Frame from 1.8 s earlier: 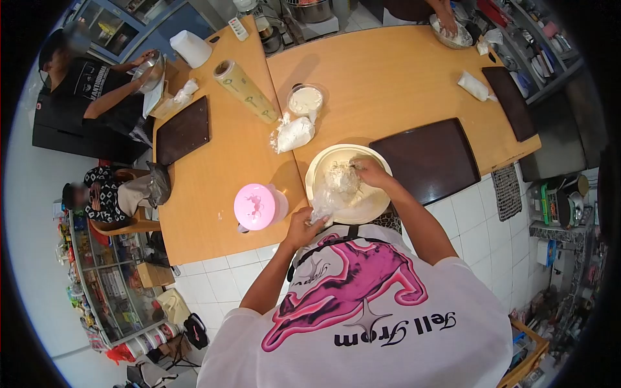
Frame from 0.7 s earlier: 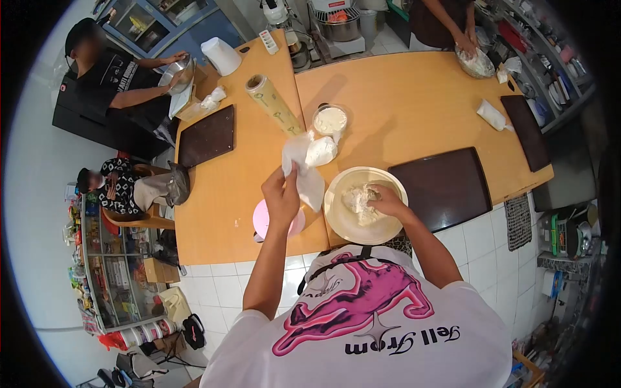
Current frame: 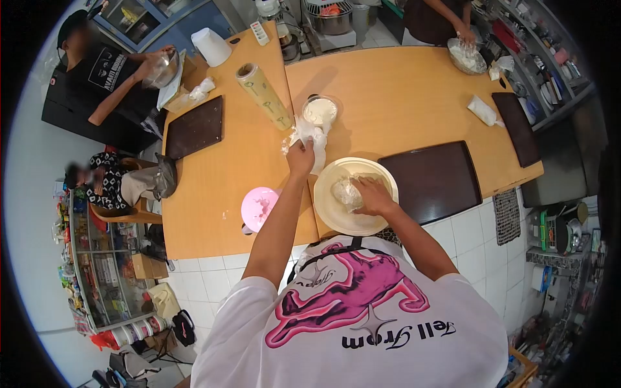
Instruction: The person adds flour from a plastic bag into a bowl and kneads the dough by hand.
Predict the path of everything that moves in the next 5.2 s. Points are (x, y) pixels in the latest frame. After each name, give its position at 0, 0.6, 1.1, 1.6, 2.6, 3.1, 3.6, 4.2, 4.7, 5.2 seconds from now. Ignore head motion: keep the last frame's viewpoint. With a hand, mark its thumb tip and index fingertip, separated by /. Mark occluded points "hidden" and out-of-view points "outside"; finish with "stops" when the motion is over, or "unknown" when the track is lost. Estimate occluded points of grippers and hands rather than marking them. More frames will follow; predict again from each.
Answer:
left hand: (310, 137)/(309, 146) (325, 198)/(312, 189) (326, 201)/(318, 196) (326, 201)/(318, 197) (324, 201)/(315, 195) stops
right hand: (356, 212)/(353, 180) (352, 202)/(342, 190) (357, 215)/(346, 192) (357, 209)/(338, 196) (371, 228)/(356, 206) (350, 201)/(353, 197) (354, 214)/(347, 191) (358, 201)/(357, 190) (360, 181)/(356, 166) (351, 212)/(343, 196)

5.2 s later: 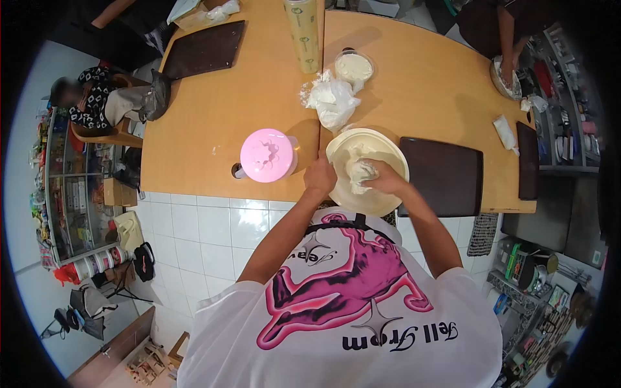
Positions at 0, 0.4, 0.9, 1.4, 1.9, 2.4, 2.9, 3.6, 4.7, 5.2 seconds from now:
lump of pale dough: (363, 175) (356, 175) (365, 172) (363, 174) (352, 183) (365, 177) (365, 169) (363, 165) (365, 169) (367, 183)
right hand: (362, 182)/(357, 163) (364, 189)/(354, 178) (371, 185)/(366, 169) (367, 185)/(364, 173) (360, 196)/(351, 190) (372, 165)/(361, 168) (363, 181)/(370, 154) (349, 185)/(354, 159) (378, 157)/(372, 148) (363, 201)/(363, 172)

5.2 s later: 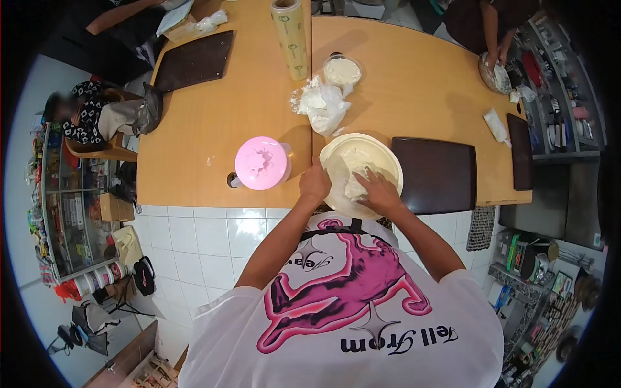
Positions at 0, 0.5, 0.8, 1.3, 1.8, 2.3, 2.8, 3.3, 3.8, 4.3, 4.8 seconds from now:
lump of pale dough: (362, 184) (343, 174) (360, 195) (359, 189) (364, 178) (363, 173) (361, 174) (361, 174) (352, 175) (352, 178) (362, 174)
right hand: (359, 202)/(357, 174) (348, 188)/(340, 170) (368, 207)/(356, 199) (357, 195)/(357, 181) (372, 161)/(366, 149) (396, 146)/(363, 148) (404, 147)/(360, 152) (362, 192)/(355, 168) (357, 172)/(361, 141) (360, 188)/(354, 166) (374, 190)/(370, 164)

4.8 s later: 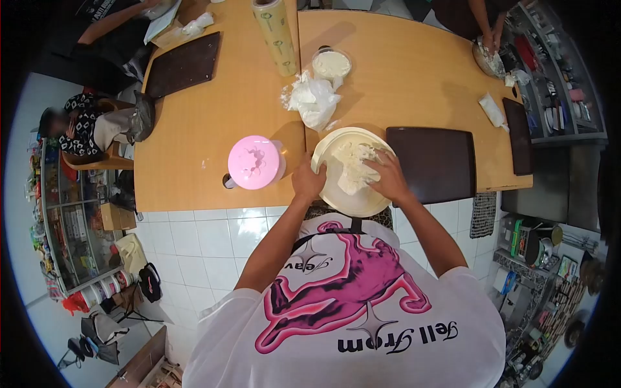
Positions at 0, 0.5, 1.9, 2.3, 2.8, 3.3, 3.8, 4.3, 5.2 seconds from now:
cream plastic mixing bowl: (355, 172) (355, 172) (356, 169) (356, 169) (357, 169) (357, 169) (357, 168) (358, 169) (353, 158)
lump of pale dough: (357, 167) (351, 164) (358, 160) (355, 165) (355, 165) (356, 167) (352, 160) (356, 162) (350, 151)
left hand: (323, 164)/(316, 155) (322, 171)/(320, 157) (321, 156)/(322, 155) (323, 156)/(323, 156) (321, 156)/(322, 156) (321, 156)/(323, 156) (322, 156)/(322, 156) (322, 156)/(322, 156) (317, 151)/(316, 149)
right hand: (370, 182)/(365, 156) (345, 180)/(340, 157) (366, 151)/(365, 143) (355, 182)/(365, 151) (356, 187)/(350, 157) (354, 191)/(347, 165) (348, 158)/(353, 136) (342, 179)/(347, 151) (336, 162)/(338, 150)

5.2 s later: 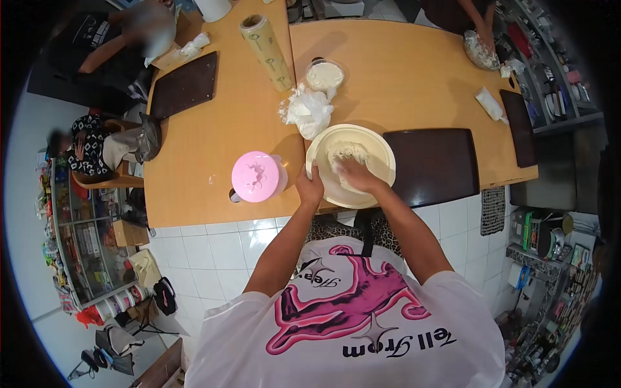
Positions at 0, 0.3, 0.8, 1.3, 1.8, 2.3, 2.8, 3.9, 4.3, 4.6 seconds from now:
cream plastic mixing bowl: (351, 166) (354, 172) (356, 175) (357, 176) (358, 177) stops
lump of pale dough: (347, 159) (352, 167) (349, 171) (351, 164) (355, 167) (357, 175) (354, 163) stops
left hand: (315, 162)/(315, 160) (318, 165)/(318, 164) (321, 166)/(320, 166) (322, 168)/(321, 169) (324, 167)/(322, 171) (328, 169)/(324, 171) stops
right hand: (334, 171)/(337, 159) (344, 189)/(342, 164) (349, 156)/(347, 163) (333, 195)/(335, 168) (344, 196)/(343, 170) (353, 171)/(356, 168) (338, 191)/(339, 170) (365, 167)/(372, 158) (352, 171)/(371, 154) (353, 170)/(372, 153)

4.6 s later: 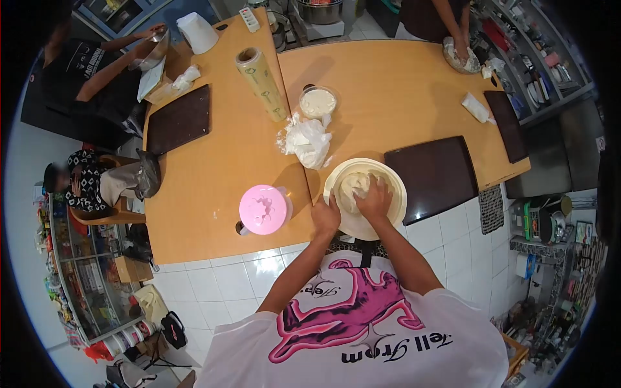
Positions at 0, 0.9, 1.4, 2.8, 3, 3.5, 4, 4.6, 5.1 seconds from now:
lump of pale dough: (358, 189) (361, 191) (359, 193) (370, 193) (380, 199) (368, 216) (365, 193) (356, 194) (365, 188)
right hand: (355, 193)/(372, 175) (363, 207)/(375, 182) (353, 208)/(354, 187) (374, 210)/(371, 187) (382, 223)/(372, 205) (369, 231)/(360, 212) (366, 213)/(365, 189) (354, 215)/(344, 195) (369, 179)/(365, 174)

